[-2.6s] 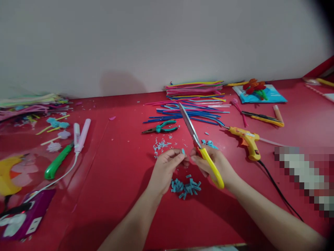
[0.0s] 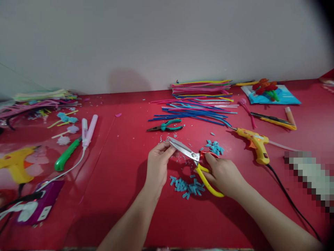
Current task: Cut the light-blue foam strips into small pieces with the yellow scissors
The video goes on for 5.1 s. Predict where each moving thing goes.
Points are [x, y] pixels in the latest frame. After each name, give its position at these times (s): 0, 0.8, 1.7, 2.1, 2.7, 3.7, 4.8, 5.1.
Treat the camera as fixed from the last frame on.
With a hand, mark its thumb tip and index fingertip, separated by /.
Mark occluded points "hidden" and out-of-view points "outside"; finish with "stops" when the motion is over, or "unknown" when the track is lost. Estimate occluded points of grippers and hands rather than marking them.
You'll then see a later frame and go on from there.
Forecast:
yellow-handled scissors: [198, 160] [209, 150] [201, 159] [198, 161] [198, 160] [210, 145] [198, 161] [198, 161]
small light-blue foam piece: [172, 142] [196, 157] [176, 145] [173, 143] [171, 142] [191, 152] [172, 142] [171, 142]
left hand: [157, 147]/[158, 144] [177, 158]/[179, 160] [159, 148]/[158, 146] [157, 147]/[156, 146] [156, 146]/[157, 145] [172, 156]/[175, 156] [156, 146]/[156, 144] [156, 147]/[156, 145]
right hand: [181, 168]/[189, 163] [180, 158]/[180, 157] [184, 167]/[189, 161] [180, 169]/[187, 163] [180, 169]/[188, 163] [181, 153]/[180, 152] [180, 169]/[187, 164] [180, 169]/[187, 163]

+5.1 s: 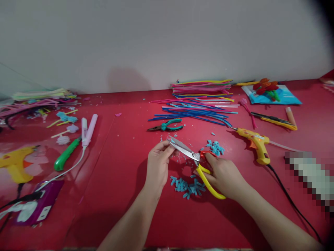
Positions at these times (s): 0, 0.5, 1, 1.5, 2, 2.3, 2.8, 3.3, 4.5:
yellow-handled scissors: [199, 161] [198, 160] [199, 160] [201, 158] [200, 147] [202, 148] [205, 145] [205, 147] [208, 142]
small light-blue foam piece: [172, 142] [172, 142] [171, 141] [174, 143] [191, 155] [194, 158] [194, 157] [198, 158] hidden
left hand: [156, 147]/[157, 145] [156, 146]/[157, 145] [156, 146]/[157, 144] [156, 146]/[156, 144] [171, 156]/[170, 157] [173, 159]/[173, 159] [174, 158]/[173, 160] [175, 155]/[178, 160] [164, 150]/[165, 151]
right hand: [181, 169]/[188, 163] [181, 170]/[188, 163] [182, 169]/[190, 164] [184, 165]/[193, 163] [176, 153]/[180, 153] [176, 154]/[180, 155] [177, 152]/[181, 155] [177, 156]/[179, 157] [194, 146]/[197, 142]

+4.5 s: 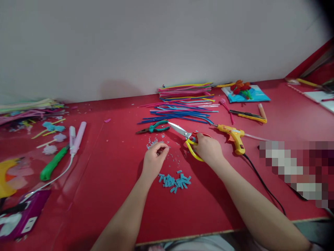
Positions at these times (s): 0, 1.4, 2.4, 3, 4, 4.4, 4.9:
yellow-handled scissors: [189, 138] [182, 146] [184, 150] [182, 155] [182, 155] [183, 155] [185, 149]
small light-blue foam piece: hidden [178, 154] [163, 143] [157, 140] [156, 140] [156, 140] [168, 146]
left hand: [149, 149]/[151, 149] [159, 154]/[160, 154] [147, 147]/[147, 146] [141, 146]/[142, 144] [142, 146]/[143, 143] [142, 146]/[142, 143] [151, 149]/[151, 149]
right hand: [177, 143]/[181, 139] [161, 154]/[167, 155] [165, 159]/[172, 153] [167, 163]/[173, 158] [166, 163]/[175, 160] [166, 163]/[174, 160] [165, 156]/[170, 156]

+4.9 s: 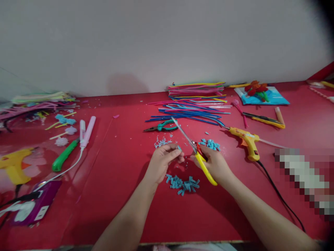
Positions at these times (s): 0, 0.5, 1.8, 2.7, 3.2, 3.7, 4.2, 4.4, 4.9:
yellow-handled scissors: [197, 152] [202, 147] [195, 154] [191, 158] [191, 157] [193, 157] [204, 149] [202, 151] [200, 151]
small light-blue foam piece: [180, 149] [192, 160] [173, 146] [167, 142] [166, 141] [169, 141] [191, 160] [191, 159] [179, 147]
left hand: [161, 150]/[162, 149] [171, 157]/[173, 160] [157, 148]/[155, 145] [152, 146]/[151, 143] [151, 145]/[152, 142] [152, 144]/[152, 142] [173, 160]/[174, 161] [174, 160]/[172, 158] [161, 150]/[161, 148]
right hand: [175, 158]/[180, 159] [175, 157]/[178, 159] [175, 162]/[182, 156] [172, 165]/[181, 162] [173, 164]/[182, 162] [175, 163]/[181, 161] [175, 156]/[176, 157] [176, 157]/[179, 158] [180, 155]/[185, 156]

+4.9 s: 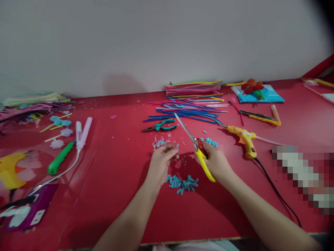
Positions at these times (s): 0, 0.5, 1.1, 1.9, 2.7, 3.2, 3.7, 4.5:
yellow-handled scissors: [198, 149] [192, 155] [189, 157] [188, 158] [188, 158] [200, 145] [196, 149] [188, 157]
small light-blue foam piece: [177, 146] [169, 141] [167, 142] [164, 140] [163, 140] [183, 150] [189, 156] [164, 141]
left hand: [159, 149]/[159, 148] [152, 146]/[151, 144] [151, 146]/[151, 144] [147, 144]/[146, 142] [146, 144]/[147, 142] [165, 152]/[167, 153] [173, 160]/[171, 157] [148, 145]/[147, 145]
right hand: [178, 154]/[183, 155] [171, 163]/[178, 159] [172, 164]/[179, 159] [171, 165]/[178, 161] [172, 164]/[179, 160] [173, 152]/[174, 153] [174, 157]/[176, 157] [171, 165]/[180, 161]

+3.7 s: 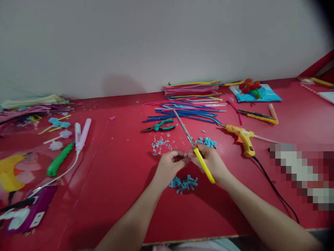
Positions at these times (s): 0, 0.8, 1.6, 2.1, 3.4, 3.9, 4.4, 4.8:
yellow-handled scissors: [195, 148] [187, 156] [188, 156] [190, 154] [209, 137] [212, 137] [203, 141] [200, 149]
small light-blue foam piece: [188, 155] [163, 141] [162, 141] [164, 141] hidden hidden hidden hidden
left hand: [172, 159]/[170, 156] [147, 145]/[146, 145] [147, 145]/[146, 145] [147, 145]/[147, 145] [165, 154]/[165, 159] [162, 153]/[163, 156] [179, 177]/[180, 178] [171, 157]/[170, 155]
right hand: [172, 156]/[175, 156] [170, 165]/[179, 160] [172, 163]/[180, 159] [173, 161]/[182, 159] [184, 145]/[185, 147] [195, 141]/[198, 142] [187, 147]/[189, 145] [178, 157]/[180, 159]

